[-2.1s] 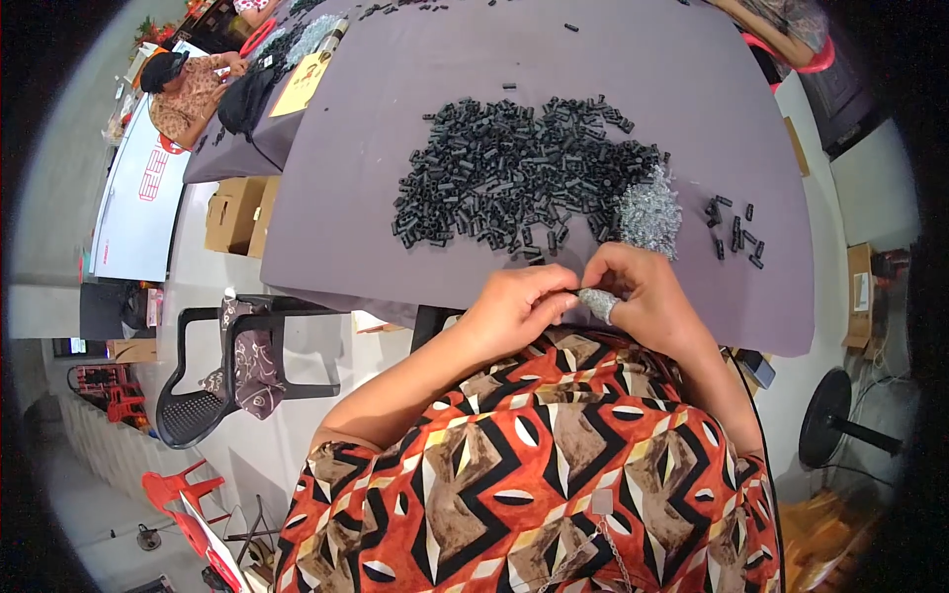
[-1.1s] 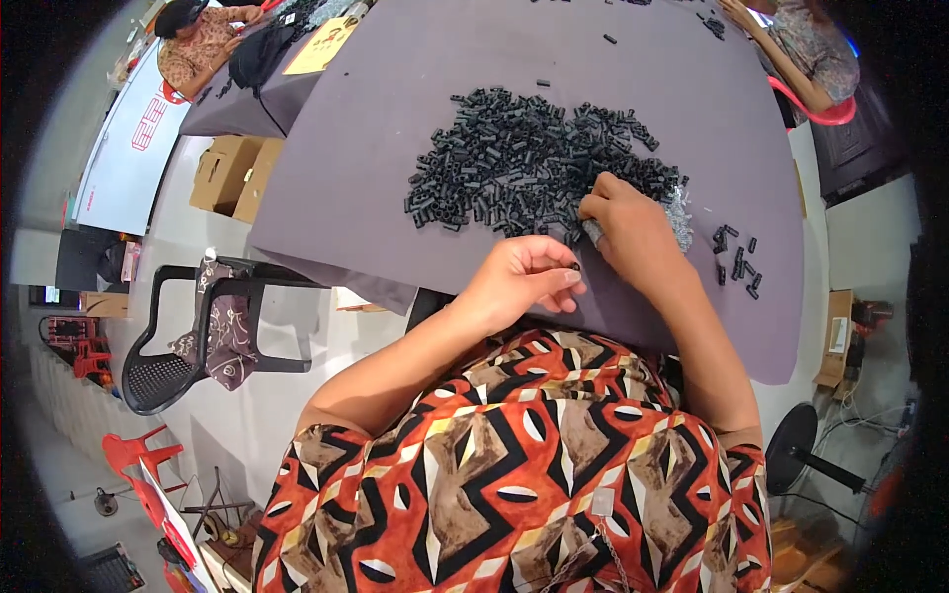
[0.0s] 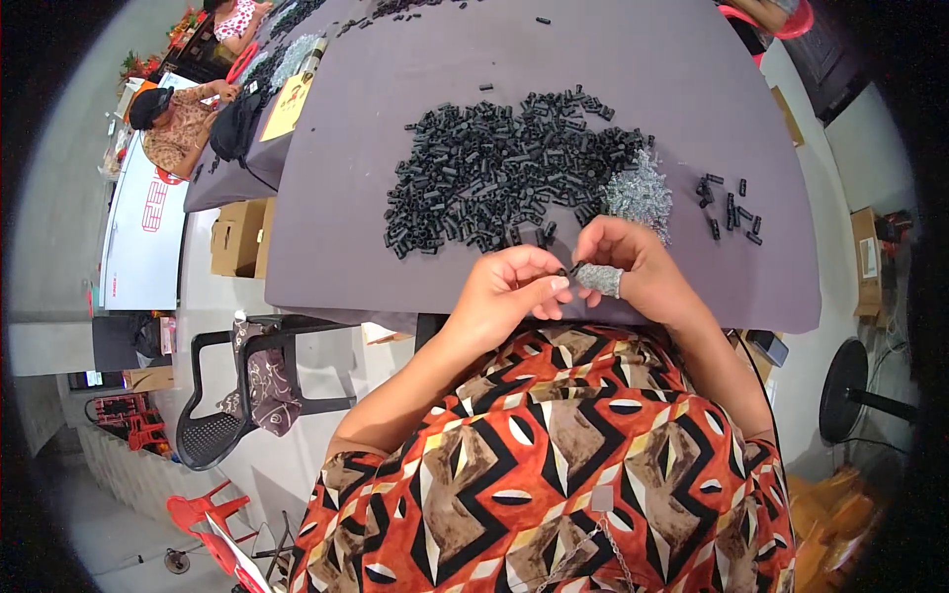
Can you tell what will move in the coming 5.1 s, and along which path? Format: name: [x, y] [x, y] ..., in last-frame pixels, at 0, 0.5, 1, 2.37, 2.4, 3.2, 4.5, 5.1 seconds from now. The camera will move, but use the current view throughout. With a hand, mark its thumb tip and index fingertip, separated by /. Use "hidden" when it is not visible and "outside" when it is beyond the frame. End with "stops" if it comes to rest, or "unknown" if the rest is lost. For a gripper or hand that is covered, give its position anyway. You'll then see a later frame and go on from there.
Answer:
left hand: [558, 279]/[562, 274] [557, 282]/[562, 276] [558, 282]/[564, 278] [551, 266]/[569, 272] [553, 269]/[571, 275] [561, 276]/[577, 280] [520, 265]/[521, 253] [526, 268]/[528, 258]
right hand: [579, 278]/[583, 262] [576, 281]/[582, 262] [576, 285]/[577, 272] [572, 293]/[573, 264] [571, 294]/[572, 265] [564, 293]/[574, 273] [628, 249]/[614, 229] [640, 254]/[622, 224]

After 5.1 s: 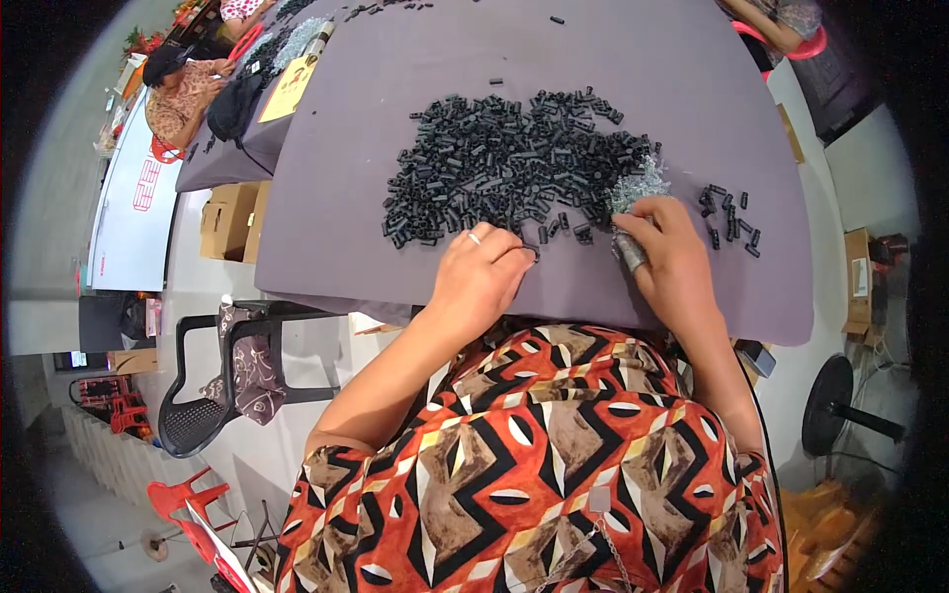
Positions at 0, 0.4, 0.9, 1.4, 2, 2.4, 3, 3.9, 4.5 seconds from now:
small black plastic tube: [534, 256] [534, 255] [538, 264] [546, 264] [551, 265] [562, 267] [571, 301] [551, 263] [563, 279]
small black plastic cap: hidden hidden hidden hidden hidden hidden hidden [577, 245] [571, 278]
left hand: [526, 266]/[529, 255] [527, 264]/[529, 253] [535, 272]/[535, 258] [539, 271]/[548, 260] [540, 270]/[554, 262] [549, 269]/[565, 266] [561, 300]/[574, 298] [543, 268]/[553, 265] [556, 281]/[564, 284]
right hand: [641, 258]/[626, 228] [644, 280]/[630, 253] [615, 258]/[596, 229] [628, 278]/[619, 258] [626, 288]/[615, 262] [592, 279]/[586, 256] [583, 308]/[577, 281] [599, 260]/[591, 246] [594, 290]/[578, 273]

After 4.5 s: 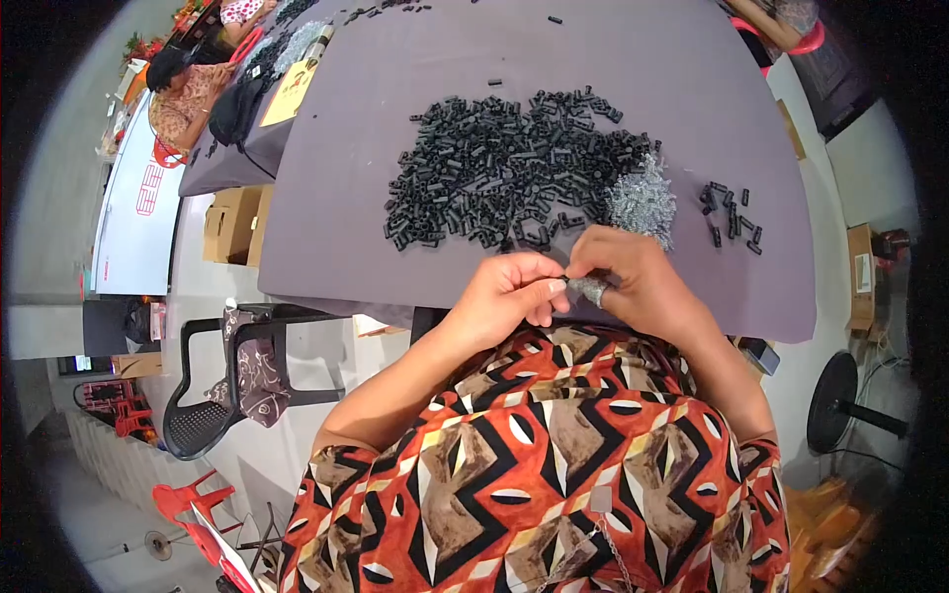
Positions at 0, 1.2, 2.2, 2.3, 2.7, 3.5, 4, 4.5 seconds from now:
small black plastic tube: hidden hidden hidden hidden [577, 223] [551, 260] [566, 268] [567, 288]
left hand: [556, 281]/[564, 283] [563, 281]/[571, 277] [568, 282]/[578, 289] [566, 266]/[569, 264] [570, 229]/[572, 216] [543, 268]/[552, 252] [556, 275]/[565, 265] [563, 297]/[570, 281]
right hand: [594, 289]/[578, 272] [587, 294]/[585, 264] [566, 295]/[586, 272] [598, 261]/[617, 241] [709, 200]/[721, 177] [619, 277]/[606, 256] [593, 282]/[591, 260] [585, 292]/[584, 271]

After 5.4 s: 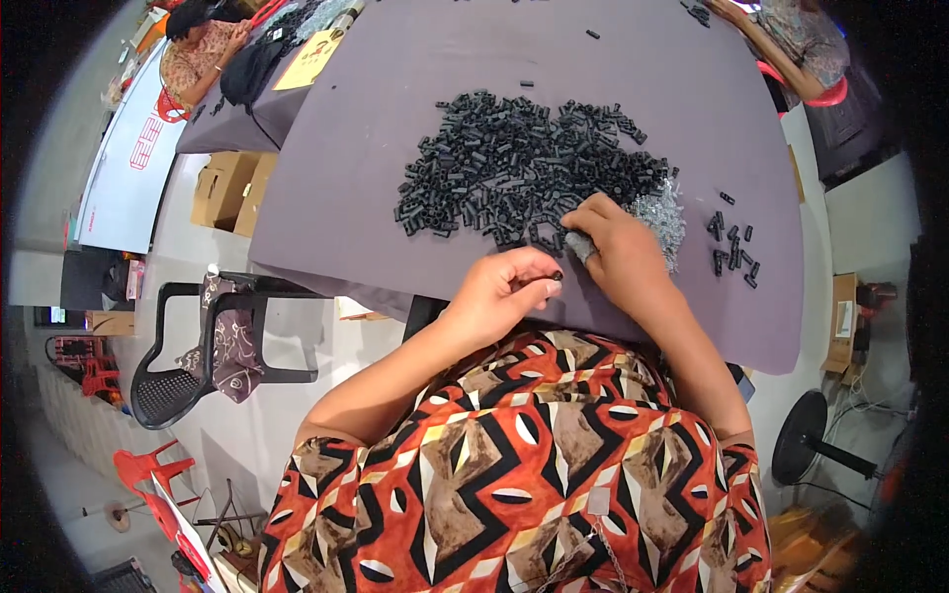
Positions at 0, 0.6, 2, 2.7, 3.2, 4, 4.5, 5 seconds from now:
right hand: [591, 248]/[572, 222] [594, 242]/[575, 223] [615, 215]/[597, 192] [618, 234]/[601, 209] [599, 243]/[587, 222] [603, 248]/[582, 228] [598, 245]/[584, 228] [589, 249]/[572, 229]

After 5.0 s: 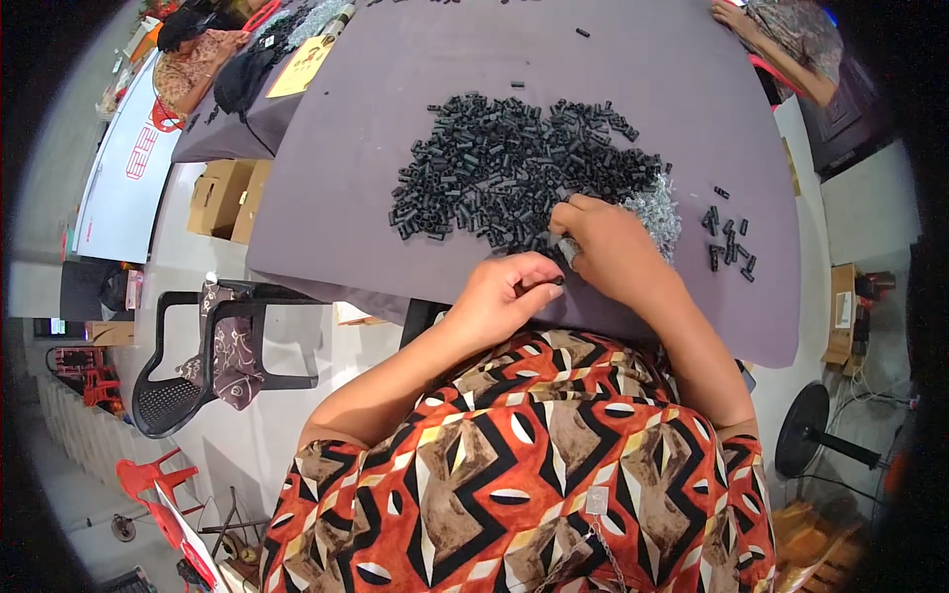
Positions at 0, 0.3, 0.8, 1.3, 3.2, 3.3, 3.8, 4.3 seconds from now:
small black plastic tube: [558, 280] [556, 279] [562, 285] [571, 297] hidden hidden hidden hidden
small black plastic cap: hidden [583, 253] [570, 283] hidden hidden hidden hidden hidden
left hand: [552, 290]/[553, 280] [551, 292]/[555, 282] [556, 294]/[559, 289] [562, 294]/[572, 300] [565, 269]/[579, 255] [559, 263]/[571, 253] [551, 254]/[556, 243] [553, 245]/[557, 231]
right hand: [584, 247]/[566, 228] [590, 265]/[588, 252] [575, 294]/[576, 285] [610, 312]/[583, 289] [706, 247]/[714, 229] [709, 250]/[716, 227] [616, 258]/[600, 234] [602, 263]/[595, 237]

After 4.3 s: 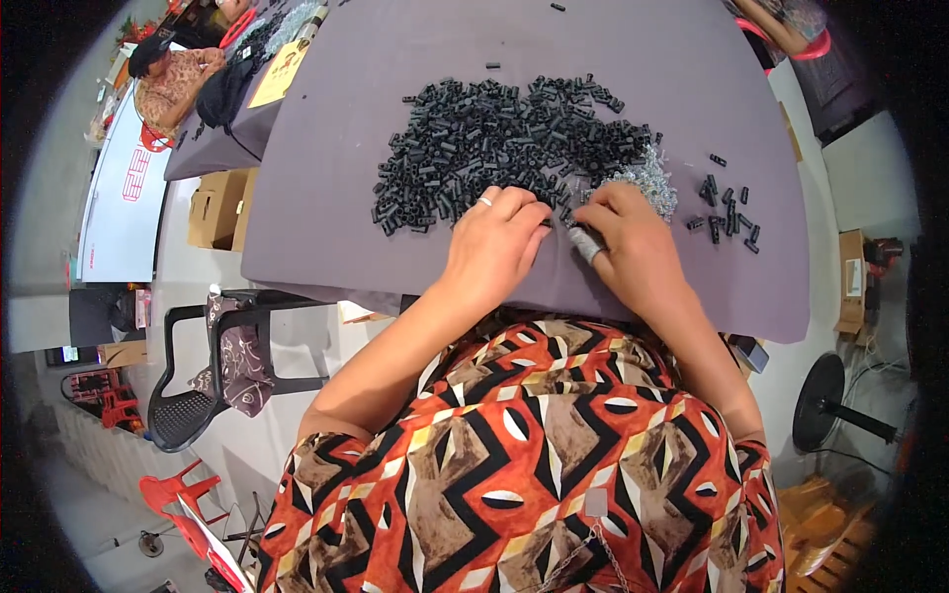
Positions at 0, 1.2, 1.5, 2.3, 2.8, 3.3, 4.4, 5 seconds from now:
small black plastic tube: hidden hidden hidden hidden hidden [590, 233] [569, 238] [605, 209]
left hand: [543, 229]/[545, 213] [555, 229]/[563, 212] [562, 228]/[564, 218] [573, 247]/[580, 229] [575, 243]/[573, 227] [579, 241]/[576, 231] [561, 245]/[560, 233] [592, 213]/[596, 204]
right hand: [596, 243]/[586, 217] [637, 246]/[622, 214] [637, 248]/[625, 219] [601, 254]/[595, 240] [657, 231]/[662, 223] [651, 241]/[656, 229] [634, 250]/[639, 238] [638, 253]/[640, 238]

